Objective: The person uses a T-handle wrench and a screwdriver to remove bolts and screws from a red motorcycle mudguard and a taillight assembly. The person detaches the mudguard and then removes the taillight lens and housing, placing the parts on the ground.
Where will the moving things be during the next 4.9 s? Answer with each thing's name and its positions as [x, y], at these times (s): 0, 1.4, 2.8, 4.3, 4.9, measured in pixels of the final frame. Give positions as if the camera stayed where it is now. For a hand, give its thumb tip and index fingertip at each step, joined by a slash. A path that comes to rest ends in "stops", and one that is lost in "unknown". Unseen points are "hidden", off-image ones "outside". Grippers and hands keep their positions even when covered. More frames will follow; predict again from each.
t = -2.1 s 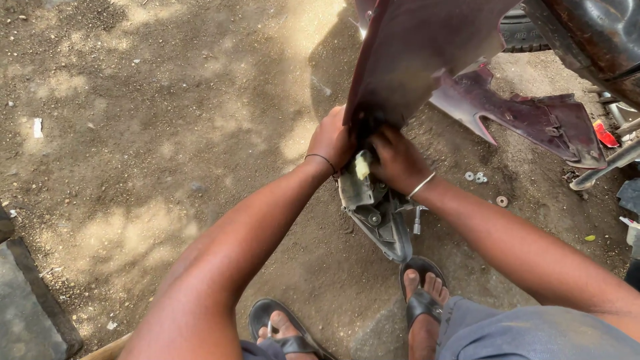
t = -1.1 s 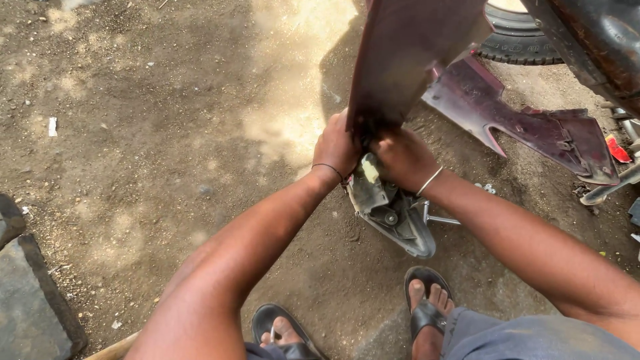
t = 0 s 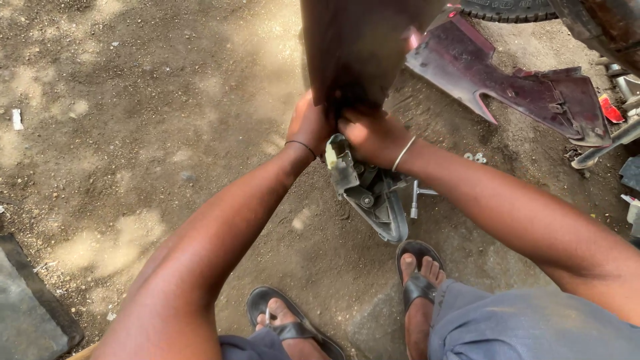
red motorcycle side panel with bracket: [360, 45] [402, 40] [377, 32] [387, 21] outside
left hand: [337, 93]/[334, 87] [346, 101]/[345, 79] [339, 97]/[334, 91] stops

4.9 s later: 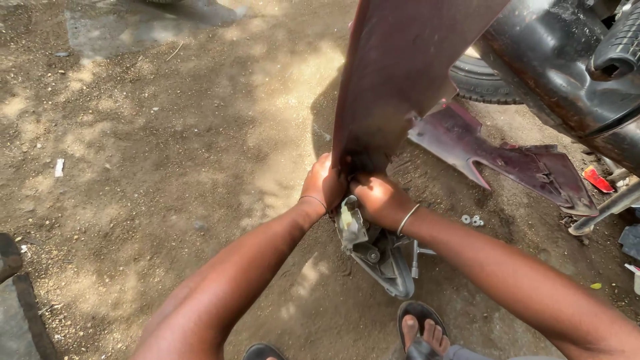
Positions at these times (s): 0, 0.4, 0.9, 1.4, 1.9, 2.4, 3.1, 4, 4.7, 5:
red motorcycle side panel with bracket: [402, 70] [413, 51] [419, 32] [329, 118] [282, 119] [273, 123] [269, 123] [261, 117] [267, 123] [267, 118]
gray taillight assembly: [380, 245] [378, 246] [380, 234] [378, 233] [356, 225] [347, 237] [349, 231] [339, 215] [343, 217] [337, 216]
small metal nut: hidden hidden [389, 186] [471, 232] [464, 223] [460, 218] [471, 236] hidden hidden hidden
left hand: [345, 161]/[345, 159] [343, 162]/[345, 157] [345, 155]/[343, 149] [327, 175]/[332, 167] [293, 160]/[302, 157] [302, 167]/[304, 163] [306, 162]/[308, 161] [280, 157]/[284, 155] [292, 162]/[284, 149] [288, 159]/[284, 153]
right hand: [362, 201]/[355, 189] [369, 204]/[354, 191] [387, 195]/[391, 188] [471, 234]/[472, 227] [461, 227]/[463, 218] [454, 217]/[456, 213] [468, 239]/[470, 230] [490, 241]/[488, 234] [503, 254]/[505, 246] [492, 268]/[496, 263]

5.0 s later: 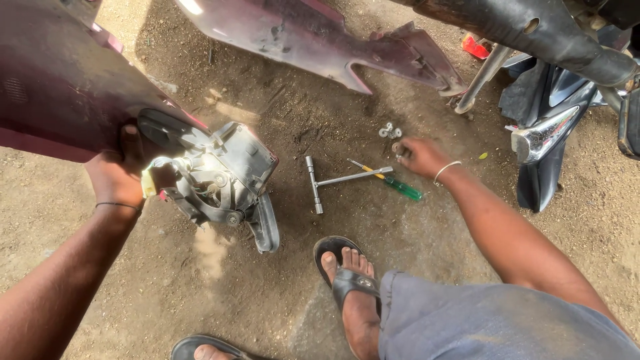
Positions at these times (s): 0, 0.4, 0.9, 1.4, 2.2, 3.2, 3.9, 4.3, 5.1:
red motorcycle side panel with bracket: [65, 85] [54, 88] [42, 80] [130, 57] [196, 25] [153, 34] [99, 62] [11, 84] outside
gray taillight assembly: [230, 172] [236, 173] [242, 173] [253, 190] [274, 202] [258, 196] [259, 191] [257, 193] [244, 181]
round metal washer: [398, 149] [388, 136] stops
left hand: [128, 129]/[125, 122] [137, 130]/[125, 116] [149, 130]/[152, 128] [167, 127]/[181, 142] [201, 134]/[203, 151] [170, 123]/[184, 117] [192, 163]/[182, 171] [212, 197]/[228, 216] [197, 200]/[208, 214]
right hand: [400, 162]/[402, 155] [395, 137]/[402, 134] [409, 143]/[402, 141] [349, 142]/[342, 142] [291, 190]/[289, 192] [276, 181]/[277, 183] [273, 180]/[275, 181] [270, 184]/[274, 182] [256, 173]/[267, 165]

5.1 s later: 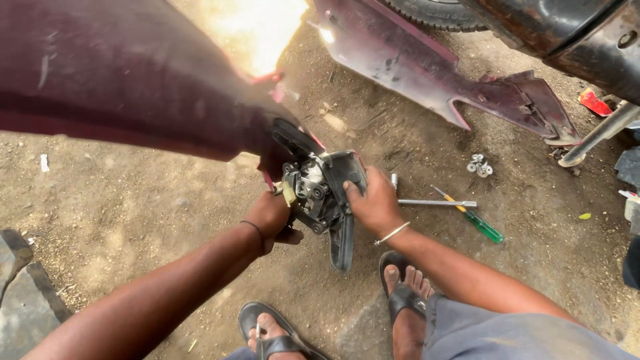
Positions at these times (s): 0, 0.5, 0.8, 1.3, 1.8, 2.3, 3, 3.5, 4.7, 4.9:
red motorcycle side panel with bracket: [130, 80] [122, 92] [124, 87] [105, 69] [138, 50] [169, 58] [135, 117] [131, 133] [170, 117] [172, 124]
gray taillight assembly: [335, 188] [328, 189] [330, 184] [335, 182] [334, 185] [359, 178] [386, 174] [398, 145] [448, 121] [448, 115]
left hand: [294, 194]/[298, 209] [284, 199]/[291, 211] [287, 201]/[297, 208] [278, 187]/[289, 203] [289, 169]/[294, 182] [300, 180]/[302, 188] [284, 170]/[287, 163] [281, 173]/[276, 166] [255, 206]/[253, 207] [251, 208]/[252, 199]
right hand: [347, 183]/[358, 178] [340, 182]/[352, 174] [342, 177]/[354, 170] [347, 174]/[353, 168] [350, 191]/[356, 181] [379, 178]/[389, 170] [404, 176]/[407, 174] [408, 152]/[420, 150] [488, 134]/[481, 133] [487, 126]/[480, 125]

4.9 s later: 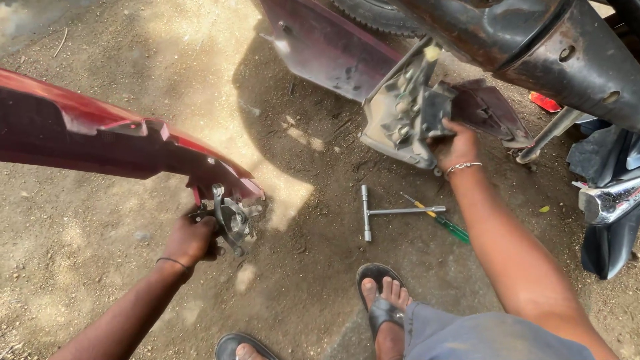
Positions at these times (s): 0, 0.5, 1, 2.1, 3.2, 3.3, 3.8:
red motorcycle side panel with bracket: [110, 135] [125, 140] [147, 119] [208, 193] [210, 199] [209, 199] [206, 202]
gray taillight assembly: [408, 108] [408, 118] [411, 143] stops
green and yellow screwdriver: [444, 221] [444, 221] [444, 221] [450, 216] [364, 229] [363, 228] [359, 224]
left hand: [211, 219]/[212, 209] [215, 222]/[210, 213] [226, 216]/[230, 222] [277, 264]/[283, 273] [335, 264]/[329, 262] [336, 263]/[329, 264] [338, 259]/[336, 264]
right hand: [446, 118]/[440, 116] [493, 121]/[482, 128] [435, 200]/[442, 186] [493, 201]/[474, 195] [380, 202]/[370, 222] [378, 201]/[369, 221] [373, 193]/[365, 213]

